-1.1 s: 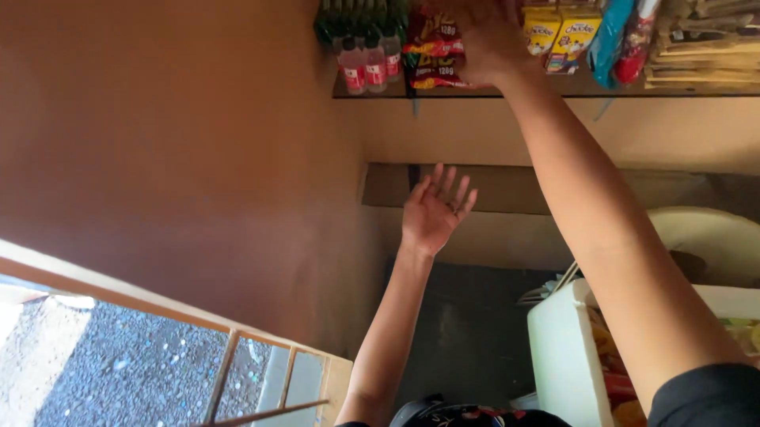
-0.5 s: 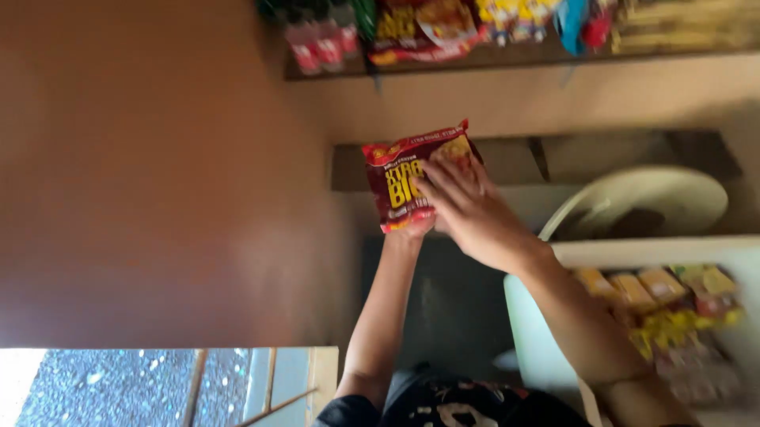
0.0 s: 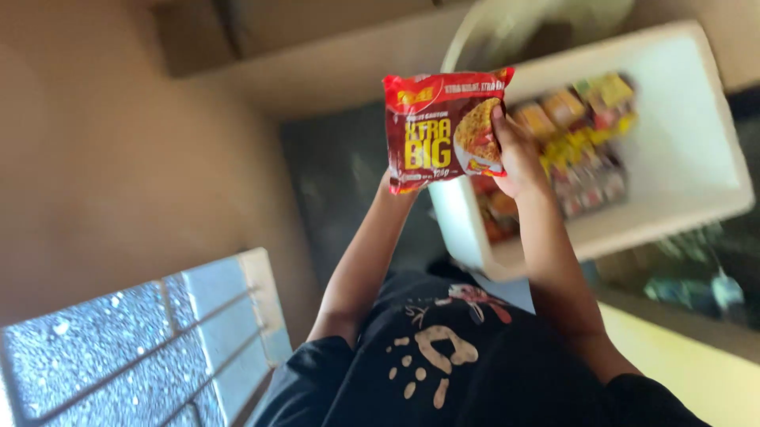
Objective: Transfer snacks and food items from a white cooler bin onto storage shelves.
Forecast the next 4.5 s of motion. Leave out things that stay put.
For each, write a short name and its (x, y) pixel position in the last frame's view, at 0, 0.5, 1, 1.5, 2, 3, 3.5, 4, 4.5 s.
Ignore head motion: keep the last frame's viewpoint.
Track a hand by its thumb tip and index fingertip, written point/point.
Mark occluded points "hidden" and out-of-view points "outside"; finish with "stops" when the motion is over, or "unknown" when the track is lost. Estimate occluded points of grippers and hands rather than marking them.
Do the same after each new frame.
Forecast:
red Xtra Big noodle packet: (446, 128) (609, 168) (507, 139) hidden hidden hidden hidden (543, 195) (543, 195)
red Xtra Big noodle packet: hidden (504, 175) (553, 196) stops
red Xtra Big noodle packet: outside outside outside outside outside (304, 71) (577, 129) (620, 168) (582, 122)
left hand: (407, 116)/(430, 100) (516, 197)/(515, 176) (495, 182)/(489, 160) (494, 149)/(505, 120) (289, 76)/(256, 26) (315, 64)/(341, 40) (488, 123)/(514, 118) (548, 168)/(559, 162) (516, 134)/(516, 142)
right hand: (504, 110)/(479, 101) (621, 152)/(617, 157) (523, 143)/(519, 121) (512, 126)/(493, 105) outside (369, 98)/(367, 51) (612, 127)/(583, 112) (659, 152)/(634, 149) (618, 103)/(598, 109)

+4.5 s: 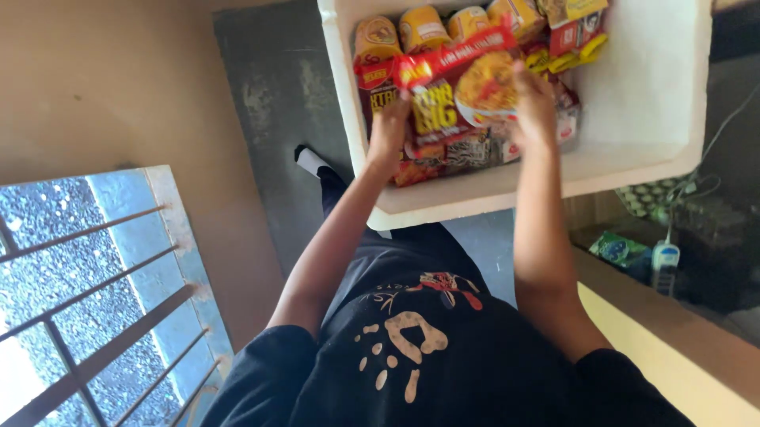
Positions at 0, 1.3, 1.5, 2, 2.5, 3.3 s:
red Xtra Big noodle packet: (458, 87) (346, 128) stops
Curly Tops chocolate bag: hidden outside outside outside (473, 87) (470, 91)
left hand: (404, 92)/(410, 101) outside outside outside (449, 96)/(449, 83) (428, 111)/(422, 99)

